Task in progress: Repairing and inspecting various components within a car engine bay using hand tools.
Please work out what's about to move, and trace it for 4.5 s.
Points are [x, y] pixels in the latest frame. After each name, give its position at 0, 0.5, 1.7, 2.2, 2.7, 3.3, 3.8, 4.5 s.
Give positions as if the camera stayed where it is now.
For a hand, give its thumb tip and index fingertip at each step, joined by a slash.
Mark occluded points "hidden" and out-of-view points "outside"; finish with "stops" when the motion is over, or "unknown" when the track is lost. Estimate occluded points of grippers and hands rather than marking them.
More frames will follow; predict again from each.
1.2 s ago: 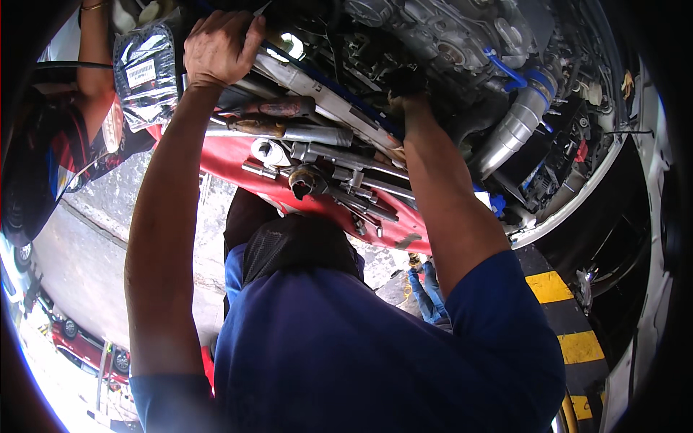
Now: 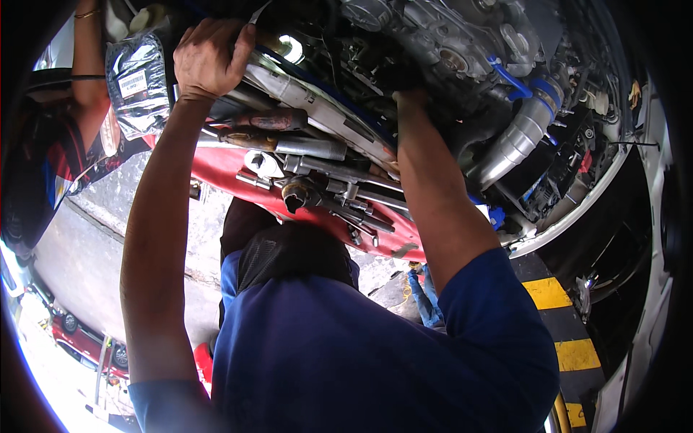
dark cloth rag: [398, 76] [398, 77] [392, 87] [389, 82] [391, 78] [511, 271] [453, 262] hidden
right hand: [405, 61]/[406, 58] [383, 70]/[392, 59] [411, 62]/[418, 59] [413, 72]/[410, 72] [409, 68]/[402, 66] [546, 283]/[546, 272] [510, 254]/[522, 256] outside/[565, 1]

